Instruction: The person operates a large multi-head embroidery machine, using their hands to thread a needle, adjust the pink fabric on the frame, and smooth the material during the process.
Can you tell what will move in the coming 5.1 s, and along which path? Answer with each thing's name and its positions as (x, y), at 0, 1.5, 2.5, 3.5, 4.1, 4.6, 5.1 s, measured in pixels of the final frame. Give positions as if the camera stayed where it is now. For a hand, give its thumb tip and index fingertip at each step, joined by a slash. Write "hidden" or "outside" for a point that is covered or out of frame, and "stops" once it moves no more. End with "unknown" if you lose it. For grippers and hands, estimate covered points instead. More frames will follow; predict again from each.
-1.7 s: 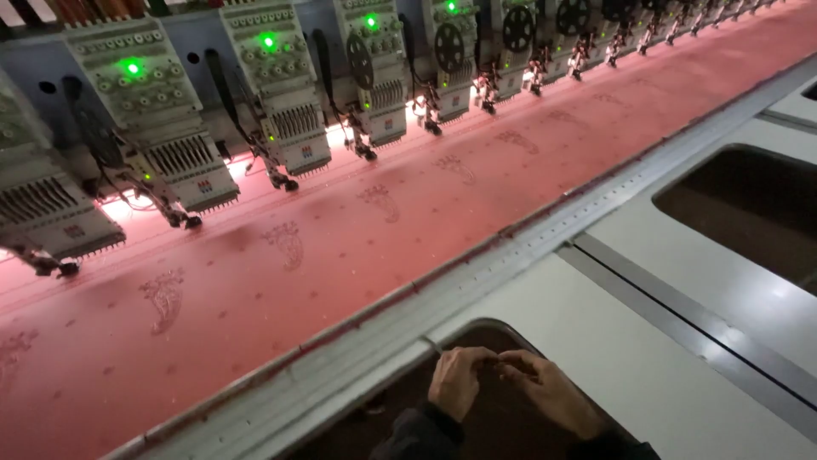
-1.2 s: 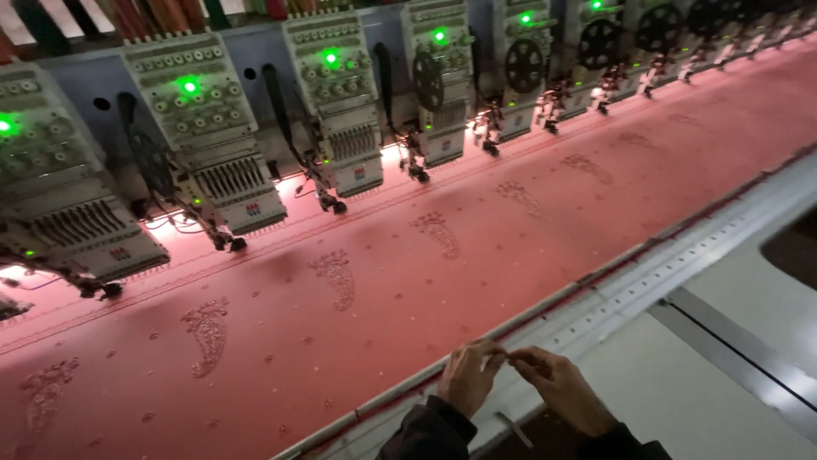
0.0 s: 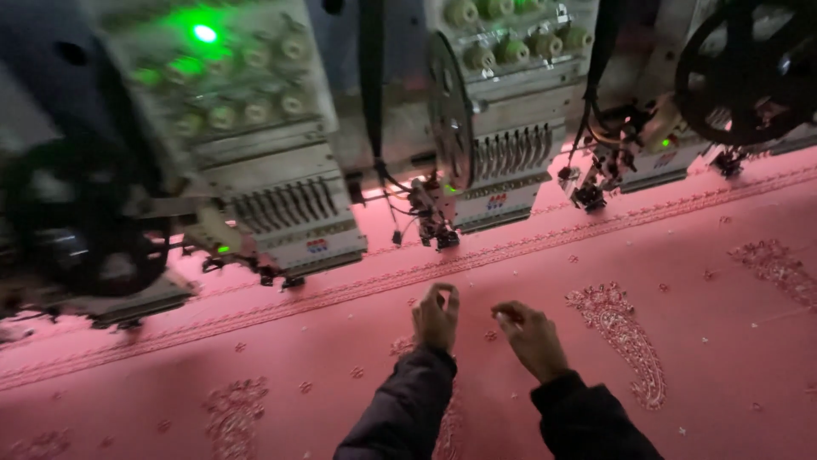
thin embroidery thread: hidden (468, 257) (470, 263) (480, 255) (481, 258) (483, 266) hidden
left hand: (454, 292)/(453, 293) (461, 247)/(461, 243) (472, 270)/(471, 267) (482, 286)/(489, 286) (482, 270)/(492, 270) (473, 281)/(480, 283) (457, 334)/(460, 342)
right hand: (499, 317)/(491, 312) (481, 264)/(477, 259) (470, 253)/(472, 250) (491, 236)/(483, 233) (484, 234)/(477, 226) (490, 260)/(489, 249) (476, 307)/(473, 298)

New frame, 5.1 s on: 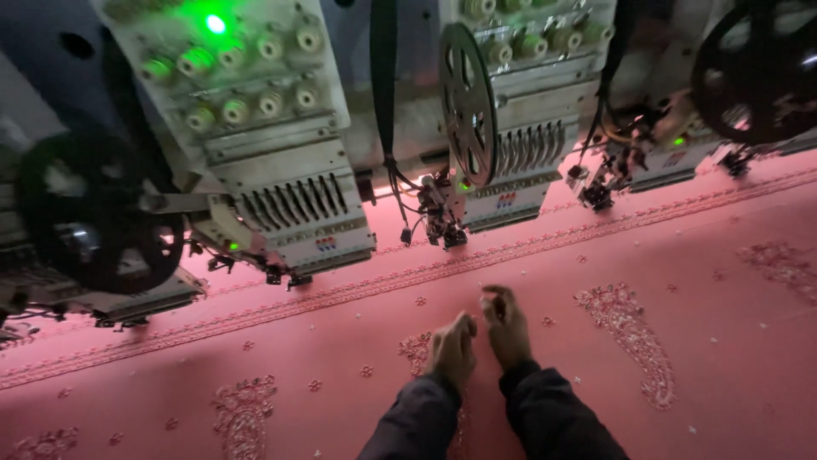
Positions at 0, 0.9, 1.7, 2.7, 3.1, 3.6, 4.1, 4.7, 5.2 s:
left hand: (468, 327)/(471, 336) outside outside unknown
right hand: (486, 301)/(483, 292) outside outside unknown

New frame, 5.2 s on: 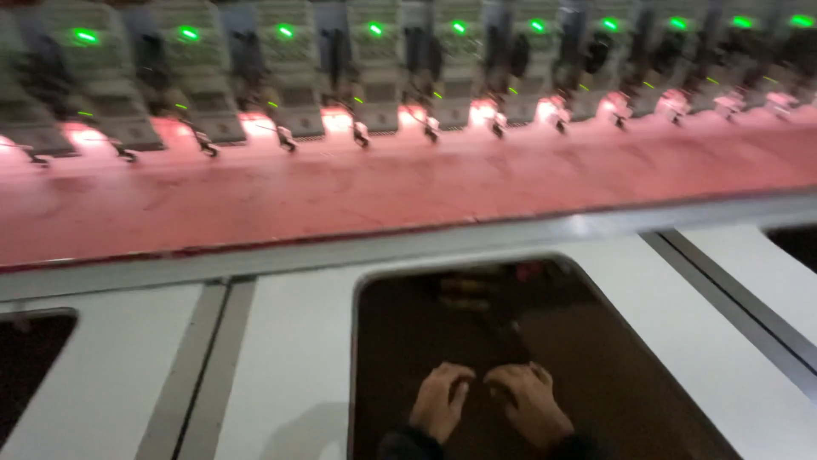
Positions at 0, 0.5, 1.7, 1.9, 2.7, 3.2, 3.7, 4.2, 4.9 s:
left hand: (463, 386)/(475, 378) (423, 295)/(428, 282) (311, 247)/(324, 243) (321, 248)/(328, 251) (325, 252)/(328, 246) (359, 242)/(357, 243) (359, 243)/(357, 246) (362, 248)/(361, 244) (344, 245)/(342, 237)
right hand: (509, 402)/(483, 382) (446, 301)/(437, 292) (367, 250)/(368, 252) (369, 254)/(365, 246) (365, 252)/(367, 248) (364, 251)/(366, 249) (366, 265)/(369, 267) (363, 253)/(366, 257) (365, 254)/(367, 259)

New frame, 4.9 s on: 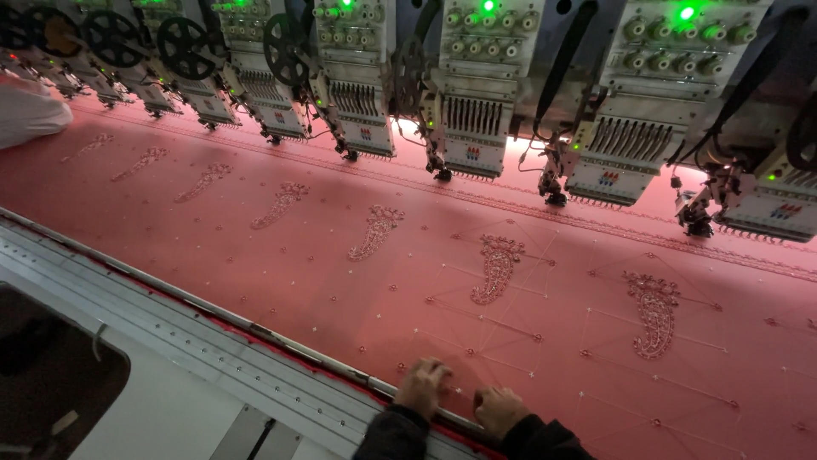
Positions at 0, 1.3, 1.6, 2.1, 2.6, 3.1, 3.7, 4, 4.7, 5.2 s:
left hand: (449, 384)/(451, 371) (435, 387)/(435, 364) (435, 386)/(435, 383) (433, 389)/(437, 381) (430, 388)/(436, 379) (441, 389)/(444, 373) (446, 387)/(449, 371) (444, 389)/(449, 371) (442, 396)/(443, 376) (454, 394)/(446, 376)
right hand: (477, 408)/(478, 413) (481, 397)/(470, 400) (482, 395)/(471, 403) (481, 397)/(469, 403) (469, 389)/(469, 399) (476, 398)/(467, 404) (476, 397)/(464, 401) (482, 399)/(472, 399) (477, 401)/(467, 407) (481, 407)/(467, 410)

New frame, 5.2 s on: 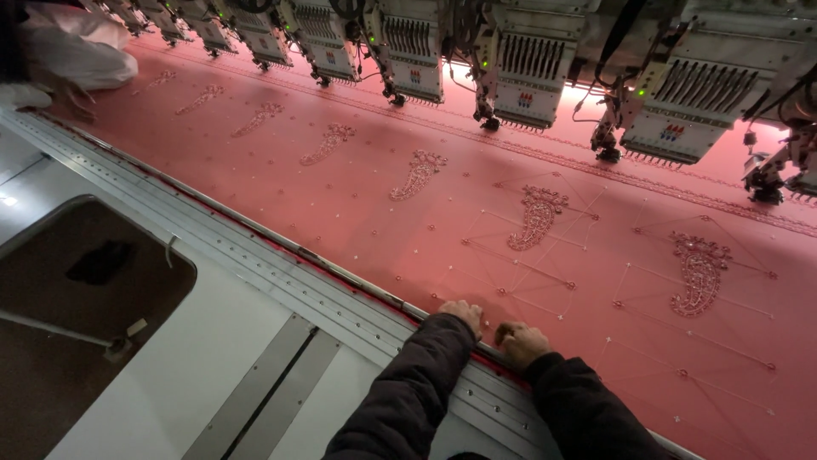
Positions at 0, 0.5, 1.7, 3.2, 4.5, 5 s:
left hand: (481, 330)/(474, 314) (482, 323)/(475, 321) (497, 337)/(482, 320) (643, 407)/(637, 410) (667, 429)/(660, 422) (662, 440)/(668, 414)
right hand: (506, 340)/(492, 342) (507, 338)/(493, 340) (510, 353)/(519, 358) (704, 441)/(697, 433) outside/(724, 446) outside/(719, 438)

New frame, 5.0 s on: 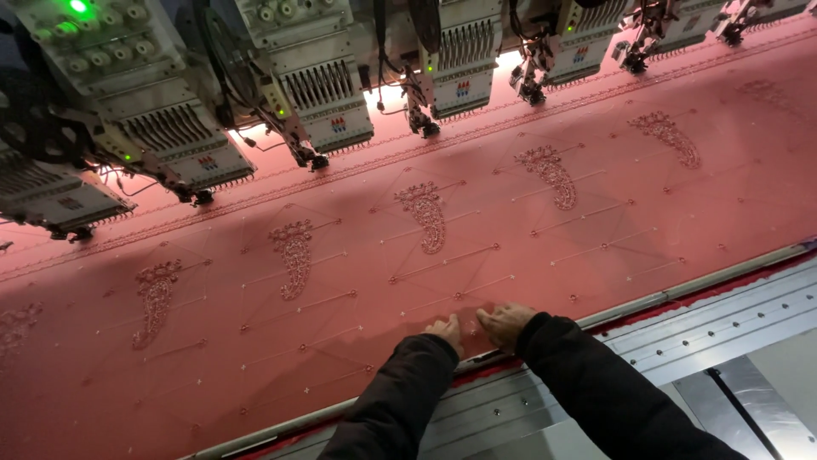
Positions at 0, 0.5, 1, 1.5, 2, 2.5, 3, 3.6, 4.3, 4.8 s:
left hand: (459, 349)/(454, 326) (459, 340)/(457, 337) (476, 345)/(460, 334) (492, 359)/(474, 349) (457, 330)/(464, 336) (414, 341)/(407, 344) (434, 357)/(424, 339) (438, 349)/(424, 345) (461, 351)/(443, 342) (419, 363)/(424, 359)
right hand: (494, 335)/(480, 318) (494, 330)/(490, 332) (490, 335)/(485, 330) (479, 347)/(481, 326) (501, 337)/(501, 333) (469, 349)/(472, 329) (453, 345)/(456, 336) (454, 346)/(455, 342) (465, 362)/(470, 353) (456, 360)/(450, 357)

